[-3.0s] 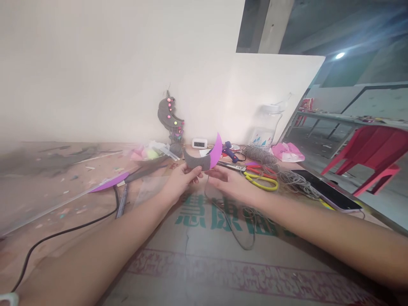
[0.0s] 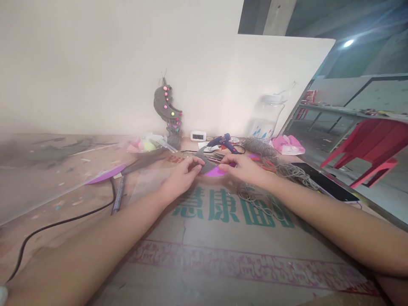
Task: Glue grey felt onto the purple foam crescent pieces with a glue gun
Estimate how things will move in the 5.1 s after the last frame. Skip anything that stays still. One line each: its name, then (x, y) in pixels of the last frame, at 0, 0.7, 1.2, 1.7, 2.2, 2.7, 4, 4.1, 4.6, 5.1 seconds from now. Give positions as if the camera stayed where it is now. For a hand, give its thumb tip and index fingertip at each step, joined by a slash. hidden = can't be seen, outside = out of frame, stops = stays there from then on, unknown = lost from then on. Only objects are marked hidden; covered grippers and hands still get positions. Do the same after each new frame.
purple foam crescent partly wrapped in grey: (208, 167) (210, 165) (211, 163) (209, 158) (208, 162) (202, 170) (199, 163) (198, 161) (202, 159) (211, 165)
left hand: (202, 166)/(203, 166) (207, 173)/(210, 163) (204, 167)/(208, 155) (198, 158)/(200, 167) (202, 158)/(203, 168) (199, 158)/(201, 165) (192, 155)/(193, 164) (191, 155)/(192, 163) (197, 156)/(194, 165) (205, 164)/(202, 170)
right hand: (220, 166)/(223, 170) (222, 164)/(226, 170) (222, 162)/(226, 170) (224, 161)/(227, 168) (220, 166)/(221, 173) (222, 168)/(212, 159) (230, 154)/(225, 163) (224, 160)/(223, 169) (218, 168)/(217, 173) (220, 166)/(219, 173)

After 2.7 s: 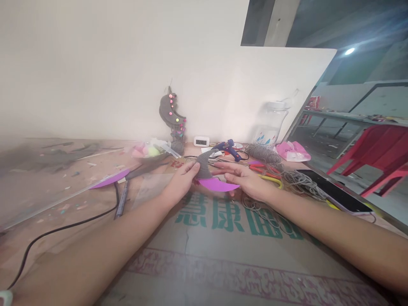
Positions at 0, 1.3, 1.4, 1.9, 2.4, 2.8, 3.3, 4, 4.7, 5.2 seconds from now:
purple foam crescent partly wrapped in grey: (206, 176) (202, 169) (201, 167) (206, 165) (215, 171) (215, 171) (215, 173) (218, 175) stops
left hand: (203, 164)/(204, 171) (196, 161)/(196, 170) (195, 161)/(196, 169) (200, 162)/(197, 171) (208, 170)/(205, 176) (209, 171)/(205, 175) (210, 172)/(206, 176) (211, 175)/(206, 179) (214, 178)/(211, 179) (213, 179)/(211, 178)
right hand: (226, 175)/(215, 165) (234, 160)/(229, 169) (228, 167)/(227, 176) (222, 174)/(220, 179) (223, 172)/(223, 180) (222, 176)/(221, 183) (222, 174)/(223, 183) (227, 167)/(228, 175) stops

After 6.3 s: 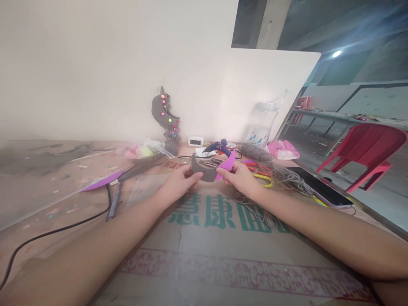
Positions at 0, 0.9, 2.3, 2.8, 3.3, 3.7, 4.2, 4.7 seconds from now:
purple foam crescent partly wrapped in grey: (210, 173) (198, 174) (192, 167) (194, 168) (195, 169) stops
dark blue glue gun: (219, 146) (219, 146) (219, 146) (219, 146) (219, 146) (219, 146) (217, 142) (223, 165)
loose length of grey twine: (247, 203) (247, 208) (244, 204) (252, 211) (259, 217) (258, 220) stops
left hand: (203, 174)/(199, 178) (195, 166)/(190, 176) (185, 161)/(184, 171) unknown
right hand: (217, 169)/(225, 177) (221, 172)/(213, 174) (230, 181)/(218, 176) unknown

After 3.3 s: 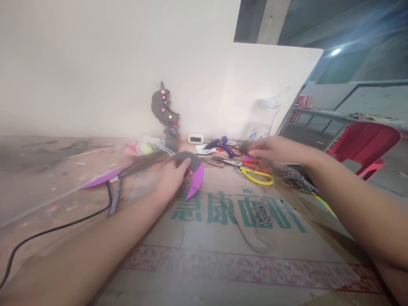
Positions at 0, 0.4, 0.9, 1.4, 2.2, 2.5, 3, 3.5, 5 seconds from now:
dark blue glue gun: (221, 144) (221, 144) (219, 139) (229, 161) (226, 176) (226, 176) (226, 176) (226, 176) (231, 170)
right hand: (249, 153)/(250, 154) (231, 153)/(229, 144) (218, 148)/(220, 148) (224, 169)/(226, 168) (220, 184)/(224, 180) (220, 184)/(223, 179) (220, 184)/(222, 180) (219, 184)/(223, 180) (223, 177)/(227, 175)

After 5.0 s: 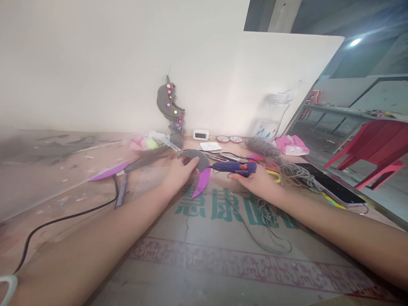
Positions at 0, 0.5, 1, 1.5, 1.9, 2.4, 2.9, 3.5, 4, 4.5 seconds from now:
dark blue glue gun: (237, 167) (238, 165) (237, 165) (251, 139) (226, 135) (226, 140) stops
left hand: (199, 159)/(197, 169) (199, 158)/(197, 168) (199, 158)/(197, 169) (199, 158)/(196, 170) (199, 158)/(196, 170) (198, 157)/(195, 165) (197, 155)/(195, 167) (201, 158)/(197, 170) (205, 162)/(200, 175) (206, 163)/(200, 176)
right hand: (228, 174)/(232, 172) (230, 172)/(232, 166) (230, 171)/(233, 167) (244, 143)/(240, 154) (223, 141)/(226, 139) (229, 152)/(232, 150) (215, 189)/(212, 188) (224, 168)/(224, 171) (225, 165)/(226, 168) (225, 164)/(224, 166)

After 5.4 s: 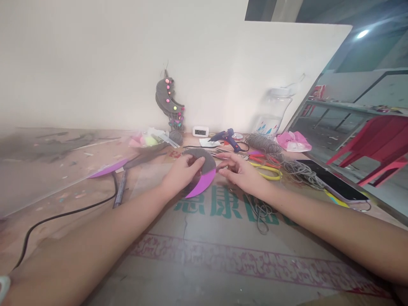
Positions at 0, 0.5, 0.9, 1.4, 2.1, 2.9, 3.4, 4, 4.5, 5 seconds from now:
right hand: (219, 171)/(216, 158) (217, 175)/(214, 174) (218, 173)/(216, 176) (231, 157)/(224, 155) (226, 167)/(223, 166) unknown

